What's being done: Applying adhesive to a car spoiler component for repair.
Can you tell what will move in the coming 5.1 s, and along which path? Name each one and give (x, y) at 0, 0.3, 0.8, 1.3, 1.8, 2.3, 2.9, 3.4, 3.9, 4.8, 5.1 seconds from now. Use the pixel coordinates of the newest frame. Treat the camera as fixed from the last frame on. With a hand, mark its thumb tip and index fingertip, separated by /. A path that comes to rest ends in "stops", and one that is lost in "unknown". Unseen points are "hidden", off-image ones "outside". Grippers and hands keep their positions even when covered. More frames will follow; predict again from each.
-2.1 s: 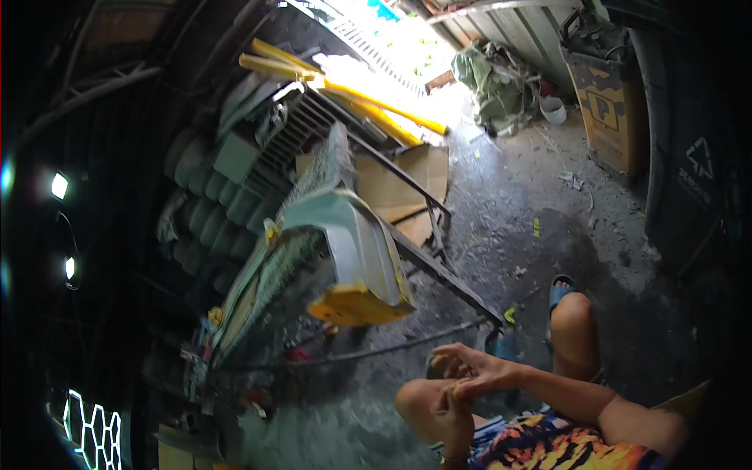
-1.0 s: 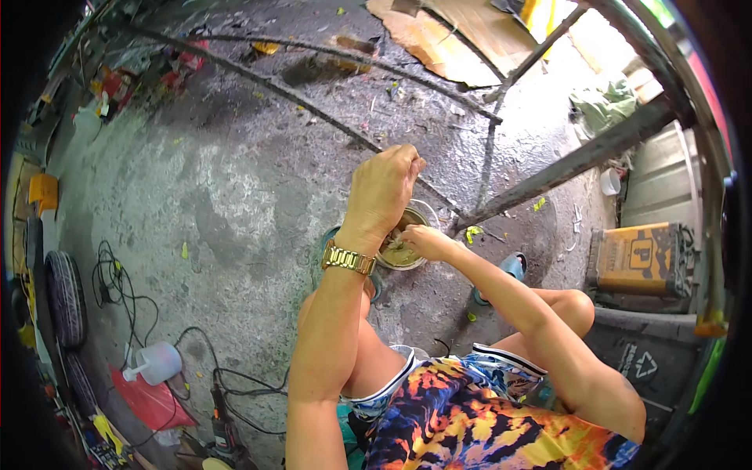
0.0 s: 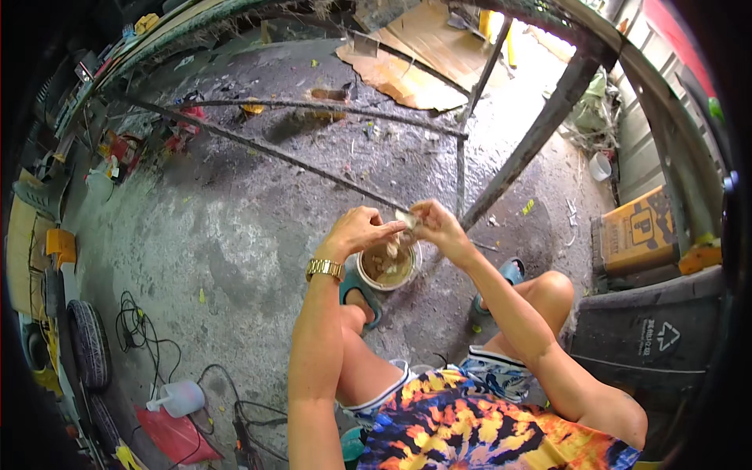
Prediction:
crumpled off-white cloth scrap: (403, 227) (377, 199) (391, 198) (403, 197) (398, 199) (398, 205) (380, 225) hidden hidden hidden hidden
left hand: (396, 224)/(374, 233) (374, 202)/(363, 212) (398, 196)/(395, 200) (397, 209)/(392, 211) (394, 212)/(388, 211) (393, 213)/(388, 213) (385, 225)/(369, 228) (429, 253)/(427, 243) (607, 272)/(616, 245) (507, 207)/(506, 193) (438, 169)/(438, 161)
right hand: (414, 229)/(412, 210) (407, 240)/(402, 234) (278, 345)/(279, 342) (243, 382)/(242, 382) (242, 360)/(238, 363) (239, 347)/(233, 353) (431, 255)/(413, 243) (566, 323)/(554, 295) (680, 292)/(695, 258) (681, 263)/(687, 248) (681, 245)/(689, 232)

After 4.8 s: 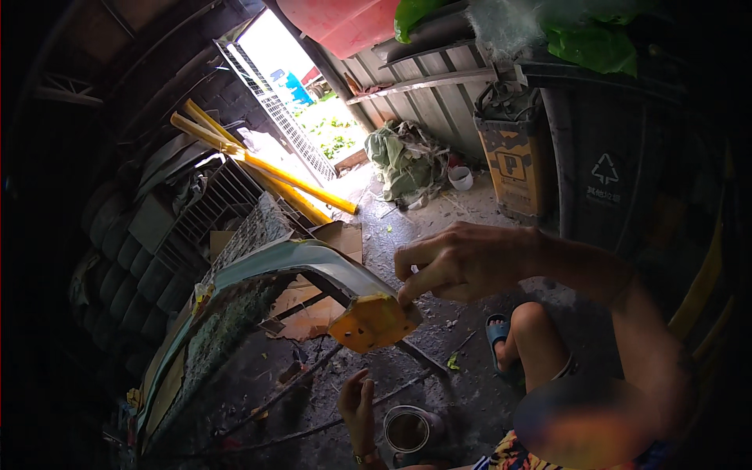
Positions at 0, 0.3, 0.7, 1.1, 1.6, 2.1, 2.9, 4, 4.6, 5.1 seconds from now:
left hand: (370, 381)/(366, 372) (339, 392)/(338, 387) (336, 407)/(336, 405) (348, 412)/(349, 411) (354, 416)/(353, 415) (353, 426)/(352, 426) (363, 423)/(361, 423) (366, 427)/(363, 426) (368, 427)/(365, 427) (369, 433)/(366, 433)
right hand: (433, 295)/(406, 304) (418, 290)/(393, 299) (401, 284)/(392, 294) (408, 282)/(393, 295) (420, 287)/(393, 280) (419, 317)/(396, 305) (429, 290)/(408, 284) (423, 299)/(412, 310) (435, 299)/(409, 285) (432, 324)/(416, 310)

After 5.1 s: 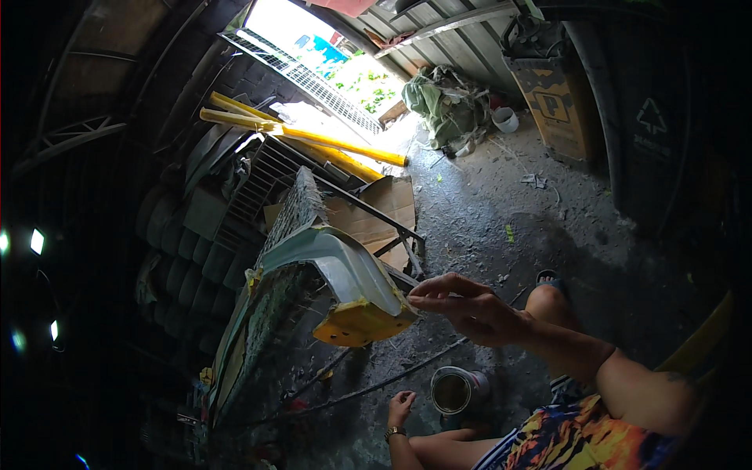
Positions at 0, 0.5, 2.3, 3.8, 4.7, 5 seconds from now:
right hand: (444, 310)/(415, 304) (438, 330)/(408, 316) (433, 304)/(396, 284) (394, 250)/(364, 260) (429, 289)/(405, 295) (437, 298)/(400, 269)

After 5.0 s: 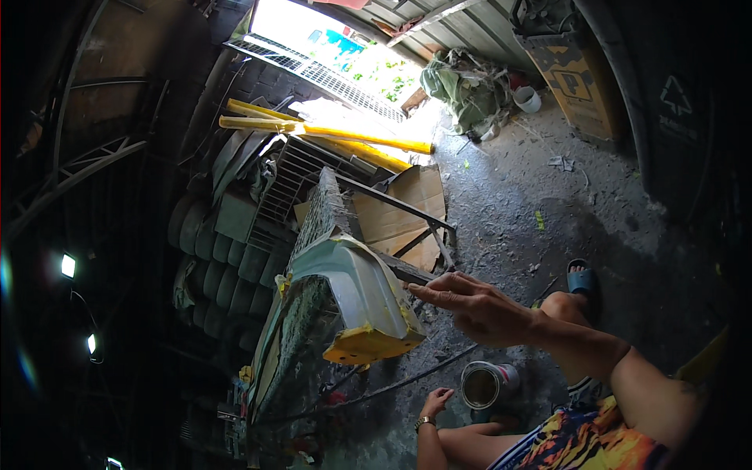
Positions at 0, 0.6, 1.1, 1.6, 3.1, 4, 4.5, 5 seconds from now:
right hand: (453, 309)/(411, 286) (439, 329)/(405, 310) (435, 320)/(400, 300) (404, 275)/(375, 254) (382, 249)/(349, 237) (395, 225)/(366, 230) (357, 228)/(343, 233) (350, 237)/(341, 239)

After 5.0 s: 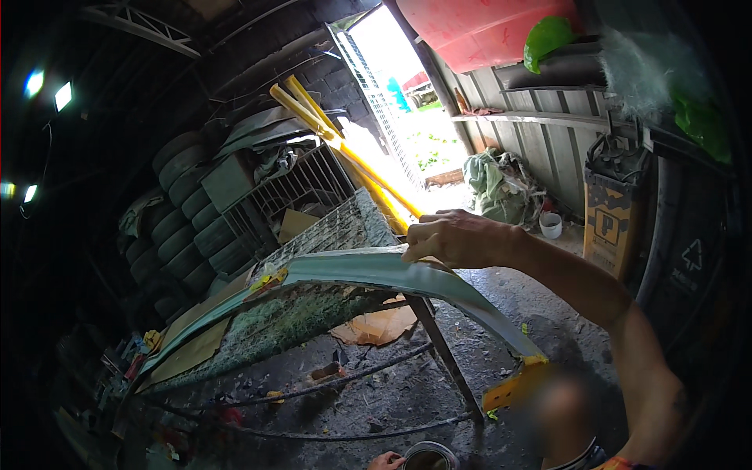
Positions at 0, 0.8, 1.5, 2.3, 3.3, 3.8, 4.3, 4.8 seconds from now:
left hand: (406, 457)/(403, 455) (404, 460)/(401, 459) (335, 386)/(314, 361) (372, 179)/(383, 190) (392, 255)/(388, 260) (401, 273)/(394, 274) stops
right hand: (424, 263)/(410, 260) (420, 259)/(415, 258) (416, 257)/(383, 251) (398, 193)/(383, 190) (416, 242)/(409, 241) (412, 257)/(409, 257) (425, 262)/(410, 261) (435, 270)/(411, 262)

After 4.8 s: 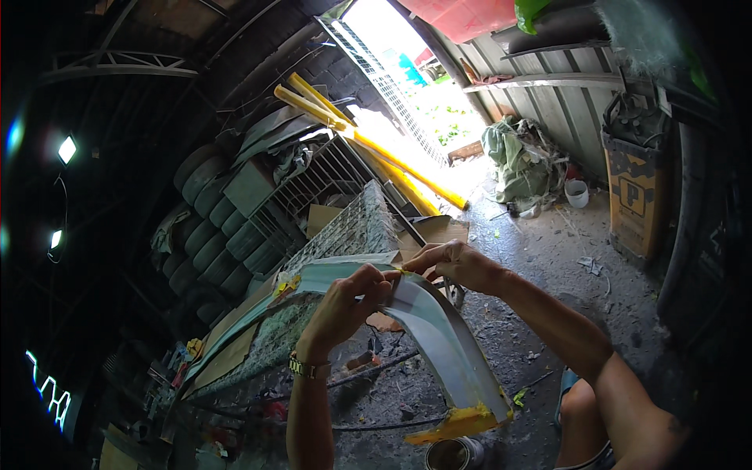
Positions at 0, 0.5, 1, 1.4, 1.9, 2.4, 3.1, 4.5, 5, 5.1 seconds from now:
left hand: (388, 285)/(387, 283) (390, 286)/(383, 286) (392, 288)/(386, 287) (389, 285)/(383, 288) (389, 287)/(383, 289) (390, 288)/(385, 289) (391, 288)/(386, 286) (354, 285)/(352, 289) (361, 377)/(366, 378) (372, 379)/(376, 380)
right hand: (432, 273)/(407, 266) (428, 274)/(407, 266) (430, 273)/(410, 266) (433, 281)/(410, 272) (429, 280)/(406, 267) (425, 279)/(410, 265) (429, 282)/(409, 268) (437, 261)/(403, 253) (411, 269)/(404, 271) (410, 270)/(405, 271)

